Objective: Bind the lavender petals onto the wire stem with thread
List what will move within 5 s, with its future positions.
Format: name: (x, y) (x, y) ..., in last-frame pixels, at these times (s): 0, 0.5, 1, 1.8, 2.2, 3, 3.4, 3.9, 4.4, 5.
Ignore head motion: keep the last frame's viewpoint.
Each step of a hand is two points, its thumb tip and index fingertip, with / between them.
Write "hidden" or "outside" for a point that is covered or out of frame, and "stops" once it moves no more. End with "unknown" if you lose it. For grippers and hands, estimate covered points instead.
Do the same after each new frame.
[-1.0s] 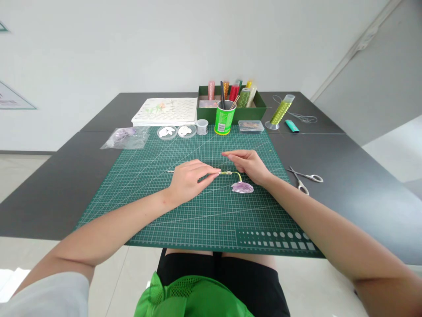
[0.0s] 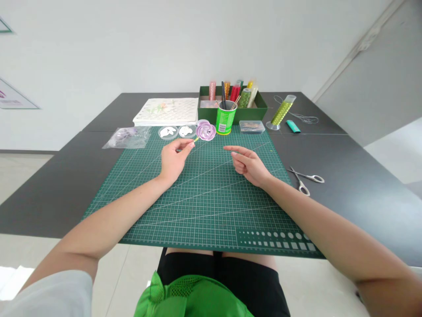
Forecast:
lavender flower on thread-wrapped wire stem: (205, 131) (198, 124) (224, 143) (224, 152) (200, 125) (210, 136) (215, 147) (216, 150) (217, 150) (220, 142)
left hand: (193, 143)/(194, 141) (194, 143)/(195, 141) (214, 165)/(216, 165) (213, 160)/(211, 158) (196, 144)/(195, 141) (196, 148)/(197, 147) (197, 149)/(198, 147) (197, 150)/(199, 148) (197, 148)/(204, 148) (197, 145)/(204, 145)
right hand: (230, 153)/(224, 151) (222, 165)/(222, 169) (225, 156)/(229, 160) (223, 162)/(226, 167) (219, 171)/(220, 176) (215, 181)/(214, 186) (214, 183)/(213, 186) (214, 182)/(213, 186) (215, 180)/(214, 185) (215, 179)/(214, 183)

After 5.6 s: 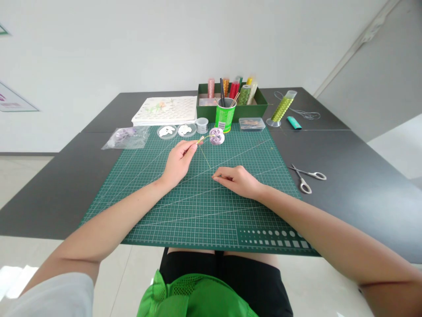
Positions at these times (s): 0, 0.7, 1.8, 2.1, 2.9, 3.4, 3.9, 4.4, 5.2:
lavender flower on thread-wrapped wire stem: (216, 137) (210, 132) (209, 136) (209, 141) (208, 132) (204, 125) (202, 128) (210, 137) (205, 135)
left hand: (196, 145)/(204, 145) (197, 146)/(201, 148) (196, 150)/(201, 150) (198, 152)/(201, 151) (197, 148)/(201, 153) (197, 147)/(198, 158) (198, 148)/(205, 150) (199, 150)/(203, 152) (198, 146)/(200, 155)

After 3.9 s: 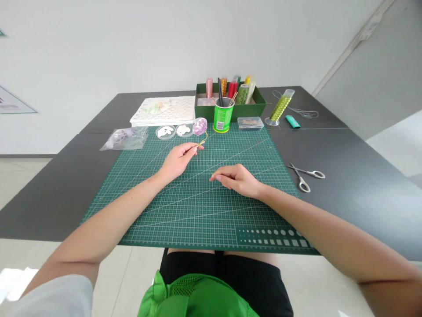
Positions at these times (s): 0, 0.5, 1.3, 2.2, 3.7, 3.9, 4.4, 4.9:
lavender flower on thread-wrapped wire stem: (200, 128) (208, 137) (203, 135) (210, 141) (207, 133) (206, 133) (208, 141) (226, 174)
left hand: (196, 148)/(203, 150) (198, 150)/(202, 152) (196, 146)/(198, 155) (193, 144)/(199, 150) (195, 146)/(198, 147) (195, 146)/(198, 146) (198, 153)/(201, 153) (213, 178)/(214, 179)
right hand: (215, 177)/(211, 183) (215, 176)/(211, 183) (216, 172)/(211, 178) (216, 172)/(211, 177) (215, 173)/(211, 177) (215, 173)/(211, 177) (215, 180)/(207, 182) (228, 166)/(217, 173)

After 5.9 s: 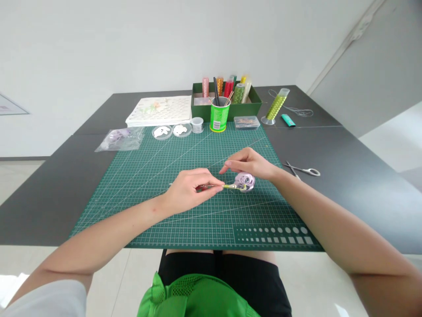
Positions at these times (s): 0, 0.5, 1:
lavender flower on thread-wrapped wire stem: (244, 182) (232, 155) (224, 149)
left hand: (222, 188)/(224, 187) (208, 159)/(211, 161) (206, 158)/(208, 161)
right hand: (224, 164)/(221, 175) (222, 166)/(215, 170) (220, 168)/(212, 170)

